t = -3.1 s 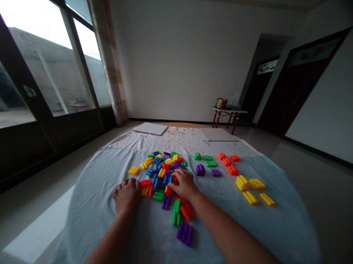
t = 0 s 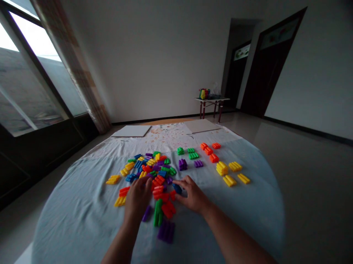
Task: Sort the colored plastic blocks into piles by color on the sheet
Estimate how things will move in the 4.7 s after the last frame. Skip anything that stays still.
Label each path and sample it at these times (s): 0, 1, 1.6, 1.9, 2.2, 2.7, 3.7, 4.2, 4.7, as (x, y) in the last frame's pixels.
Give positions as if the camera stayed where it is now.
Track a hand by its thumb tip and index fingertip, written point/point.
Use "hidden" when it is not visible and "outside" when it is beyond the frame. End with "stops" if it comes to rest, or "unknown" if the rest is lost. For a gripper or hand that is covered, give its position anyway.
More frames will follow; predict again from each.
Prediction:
blue plastic block: (178, 188) (192, 184) (192, 186) stops
orange ridged block: (158, 191) (158, 191) (158, 191) (158, 191) (158, 194) (178, 207) (199, 193) (205, 143) (203, 145)
left hand: (153, 180)/(152, 180) (140, 189)/(140, 182) (141, 190)/(142, 185) (140, 190)/(142, 185) (139, 190)/(141, 186) (138, 190)/(140, 186) (139, 190)/(142, 186) stops
right hand: (177, 197)/(173, 183) (193, 191)/(191, 181) (190, 192)/(191, 183) (177, 189)/(175, 182) (160, 196)/(156, 190) (185, 203)/(177, 202) (205, 197)/(194, 188) (209, 145)/(203, 142) (206, 147)/(201, 142)

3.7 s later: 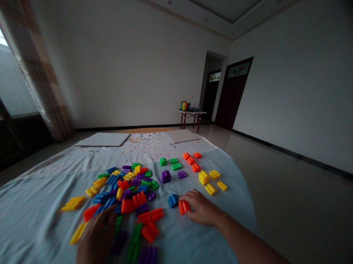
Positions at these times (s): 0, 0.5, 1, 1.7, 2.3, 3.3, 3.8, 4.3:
orange ridged block: (184, 207) (188, 153) stops
orange ridged block: (140, 199) (140, 199) (140, 199) (138, 203) (173, 185) (196, 154) stops
right hand: (191, 211)/(179, 202) (192, 156)/(186, 153) (189, 157)/(184, 152) (146, 200)/(138, 196) (176, 181)/(169, 180) (198, 159)/(193, 152) (201, 155)/(196, 150) (194, 157)/(188, 153)

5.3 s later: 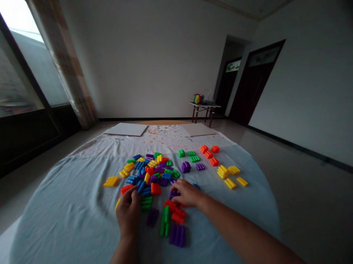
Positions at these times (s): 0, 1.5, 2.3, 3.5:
purple ridged block: (174, 195) (202, 174) hidden (203, 173)
right hand: (173, 201)/(171, 194) (201, 178)/(203, 171) (197, 179)/(194, 177) (208, 176)/(208, 172)

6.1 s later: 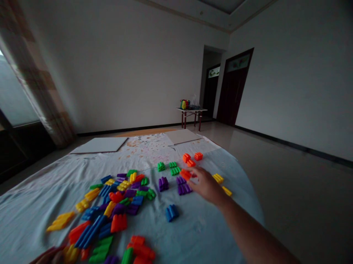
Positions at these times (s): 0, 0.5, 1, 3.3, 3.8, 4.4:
orange ridged block: (186, 175) (201, 164) (190, 177) stops
small orange block: (138, 241) (138, 241) (138, 241) (203, 167) (205, 171) (205, 171)
orange plastic block: (143, 254) (143, 254) (143, 254) (143, 254) (144, 260) (150, 240)
right hand: (189, 180)/(184, 170) (203, 166)/(202, 166) (186, 168)/(184, 165) (200, 160)/(196, 158) outside/(138, 253) (151, 248)/(141, 235)

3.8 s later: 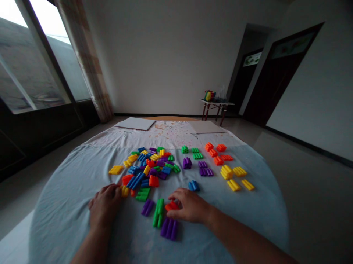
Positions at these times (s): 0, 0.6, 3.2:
orange plastic block: (172, 208) (176, 197) (214, 148)
right hand: (169, 216)/(168, 202) (177, 202)/(170, 192) (213, 151)/(207, 148)

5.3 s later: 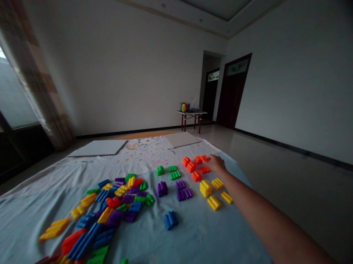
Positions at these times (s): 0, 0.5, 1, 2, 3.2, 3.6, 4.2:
chunky orange block: (206, 158) (199, 157) (197, 163) stops
long green block: outside outside outside outside outside (118, 257) (133, 248)
right hand: (204, 162)/(206, 159) (200, 158)/(201, 157) (191, 163)/(189, 161) (108, 246)/(121, 222) outside outside/(120, 257) outside/(128, 249)

